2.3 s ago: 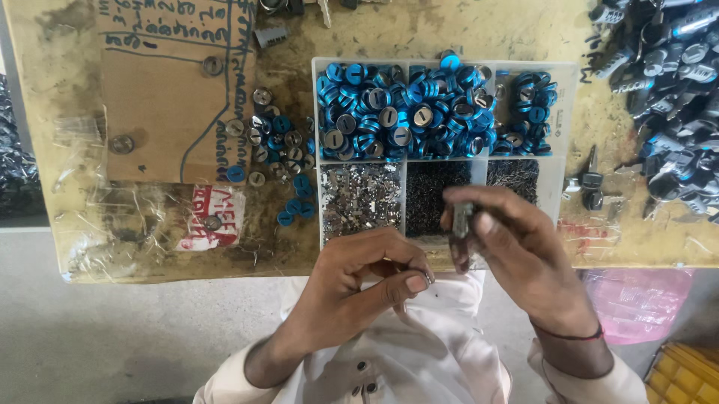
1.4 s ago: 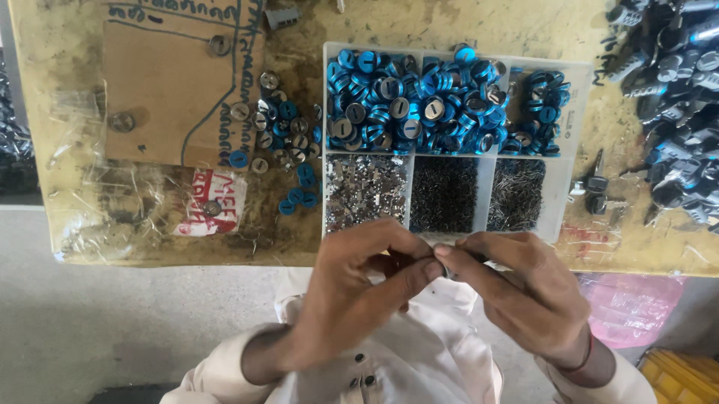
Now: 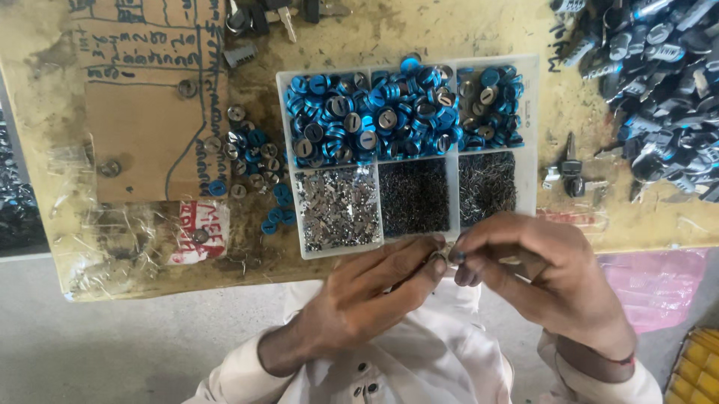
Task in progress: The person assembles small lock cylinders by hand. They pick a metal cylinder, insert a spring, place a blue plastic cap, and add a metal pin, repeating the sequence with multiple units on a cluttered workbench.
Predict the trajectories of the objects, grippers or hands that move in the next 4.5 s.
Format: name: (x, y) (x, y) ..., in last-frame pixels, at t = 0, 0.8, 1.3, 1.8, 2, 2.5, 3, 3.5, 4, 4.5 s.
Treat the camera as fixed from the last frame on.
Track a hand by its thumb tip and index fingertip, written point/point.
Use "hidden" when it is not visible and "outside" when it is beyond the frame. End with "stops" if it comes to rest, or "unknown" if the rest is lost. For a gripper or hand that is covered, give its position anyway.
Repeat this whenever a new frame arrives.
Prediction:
grey metal lock cylinder: hidden hidden hidden hidden hidden hidden hidden (653, 113) (615, 145) hidden
blue lock cap: (456, 256) (432, 258) (417, 260) hidden hidden hidden hidden (657, 100) (626, 122) hidden
pair of black-headed keys: (572, 174) (572, 174) (608, 174) (507, 244) (468, 271) (433, 274) (562, 206) (673, 147) (601, 187) hidden
left hand: (425, 281)/(430, 264) (401, 270)/(409, 253) (400, 276)/(409, 247) (390, 281)/(412, 250) (388, 282)/(410, 251) (401, 271)/(393, 255) (380, 202)/(369, 167) (377, 197)/(379, 180) (397, 201)/(401, 170) (407, 206)/(420, 170)
right hand: (477, 264)/(469, 237) (423, 283)/(422, 241) (605, 169)/(601, 165) (458, 272)/(449, 243) (456, 280)/(420, 234) (415, 310)/(390, 247) (571, 110)/(570, 81) (645, 131)/(671, 117) (620, 166)/(595, 151) outside

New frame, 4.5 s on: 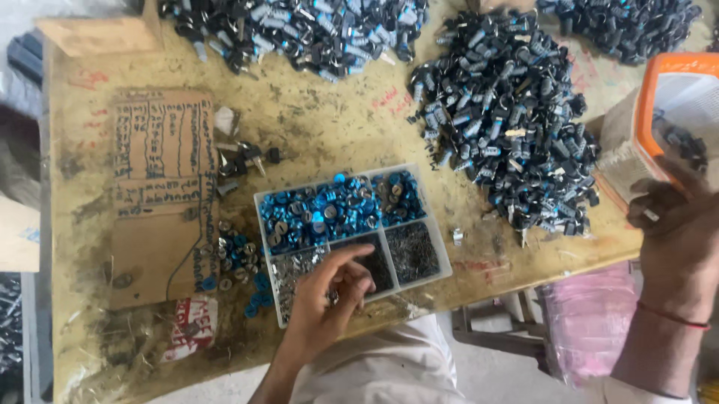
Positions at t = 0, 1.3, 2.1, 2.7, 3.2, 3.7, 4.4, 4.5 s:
grey metal lock cylinder: hidden (450, 142) (468, 241) (502, 219) (478, 202) (468, 229) (454, 223) (452, 223)
left hand: (364, 282)/(368, 251) (376, 296)/(378, 269) (371, 298)/(377, 275) stops
right hand: (716, 189)/(660, 168) (440, 149)/(445, 134) (454, 244)/(459, 229) (518, 207)/(504, 204) (559, 183)/(482, 167) (474, 212)/(457, 199) (458, 220)/(436, 208) (455, 220)/(431, 214)

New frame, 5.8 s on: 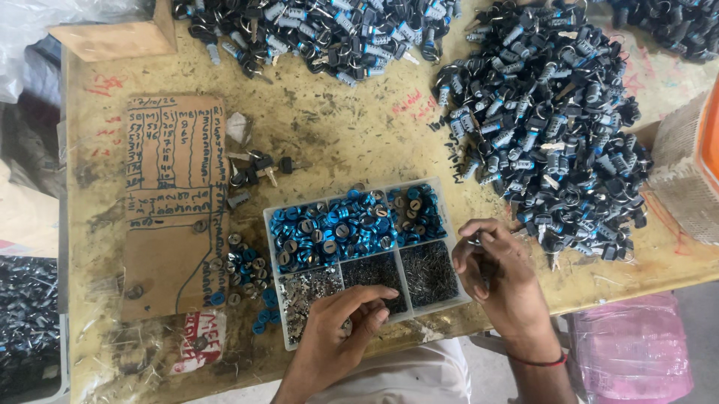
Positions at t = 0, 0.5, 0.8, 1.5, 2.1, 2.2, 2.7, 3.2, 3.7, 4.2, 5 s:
grey metal lock cylinder: (475, 241) (473, 242) (484, 239) (473, 245) (473, 243) (471, 242) (477, 244) (470, 252) (454, 249) (452, 243) (455, 229)
left hand: (384, 315)/(391, 294) (385, 315)/(391, 296) (384, 315)/(392, 294) (385, 316)/(392, 297) (386, 316)/(394, 295) (387, 316)/(394, 295) (389, 315)/(397, 293) (389, 314)/(397, 293) (388, 311)/(396, 290) (391, 309)/(398, 289) (379, 294)/(385, 278)
right hand: (490, 233)/(468, 234) (483, 238)/(458, 227) (495, 243)/(475, 216) (478, 251)/(461, 228) (479, 248)/(458, 232) (479, 246)/(456, 232) (486, 248)/(464, 237) (478, 253)/(455, 245) (462, 256)/(441, 246) (454, 245)/(436, 234) (465, 235)/(444, 221)

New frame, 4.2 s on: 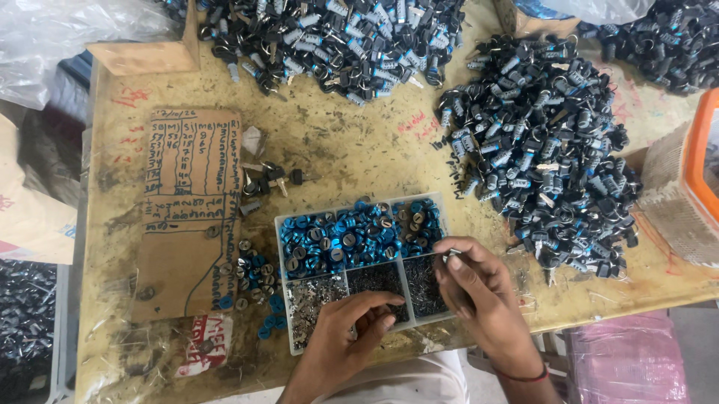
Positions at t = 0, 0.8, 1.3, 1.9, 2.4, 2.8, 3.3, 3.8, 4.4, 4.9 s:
grey metal lock cylinder: (452, 257) (455, 244) (455, 252) (453, 255) (456, 257) (455, 258) (473, 252) (423, 278) (433, 264) (432, 261)
left hand: (391, 321)/(399, 301) (379, 306)/(386, 290) (374, 305)/(381, 288) (376, 305)/(382, 288) (377, 307)/(384, 290) (374, 308)/(383, 291) (342, 295)/(353, 285) (340, 298)/(350, 287) (340, 286)/(350, 276) (346, 290)/(356, 279)
right hand: (454, 259)/(437, 248) (465, 250)/(444, 236) (469, 253)/(445, 243) (466, 254)/(444, 246) (468, 255)/(444, 248) (470, 252)/(454, 247) (495, 246)/(474, 244) (432, 274)/(416, 274) (442, 257)/(426, 257) (442, 255)/(426, 254)

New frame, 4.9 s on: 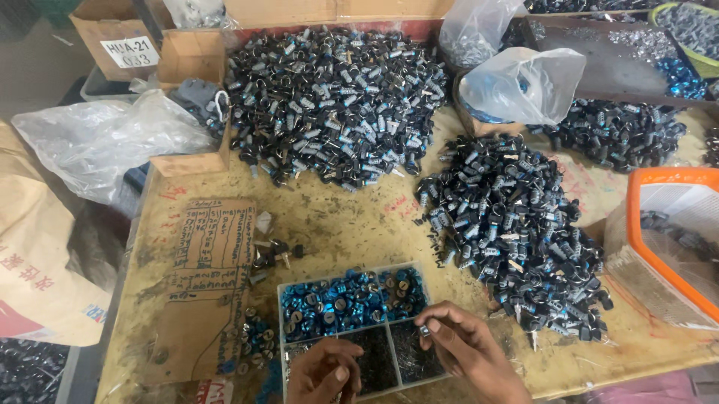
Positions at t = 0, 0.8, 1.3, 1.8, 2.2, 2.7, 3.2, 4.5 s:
grey metal lock cylinder: (425, 330) (423, 332) (421, 336) (382, 376) (381, 374) (374, 378) (368, 365) (385, 370)
left hand: (345, 363)/(355, 352) (348, 366)/(359, 357) (350, 365)/(360, 359) (364, 371)/(370, 362) (372, 384)/(370, 382) (372, 378)/(373, 375) (361, 360)/(366, 371) (373, 366)/(377, 365)
right hand: (434, 323)/(419, 323) (432, 329)/(419, 329) (427, 340)/(416, 327) (386, 387)/(377, 362) (387, 384)/(375, 357) (380, 387)/(368, 365) (416, 329)/(416, 277) (393, 379)/(376, 352)

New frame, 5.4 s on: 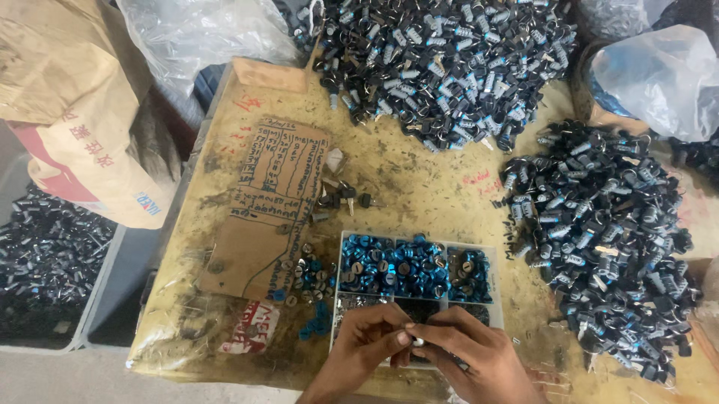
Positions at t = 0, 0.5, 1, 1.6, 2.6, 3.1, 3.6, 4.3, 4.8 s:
grey metal lock cylinder: (417, 341) (437, 345) (409, 161) (497, 235) (590, 302) (535, 314) (547, 323) (522, 314) hidden
left hand: (407, 332)/(411, 337) (410, 329)/(419, 346) (430, 338)/(439, 354) (424, 350)/(434, 366) (396, 360)/(405, 368) (365, 360)/(376, 369) (369, 359)/(380, 363) (433, 347)/(429, 296) (297, 394)/(320, 354)
right hand: (422, 351)/(415, 326) (438, 359)/(434, 328) (412, 168)/(402, 156) (502, 217)/(485, 206) (583, 304)/(568, 278) (540, 323)/(532, 302) (559, 327)/(559, 313) (519, 321)/(514, 290) (497, 330)/(478, 296)

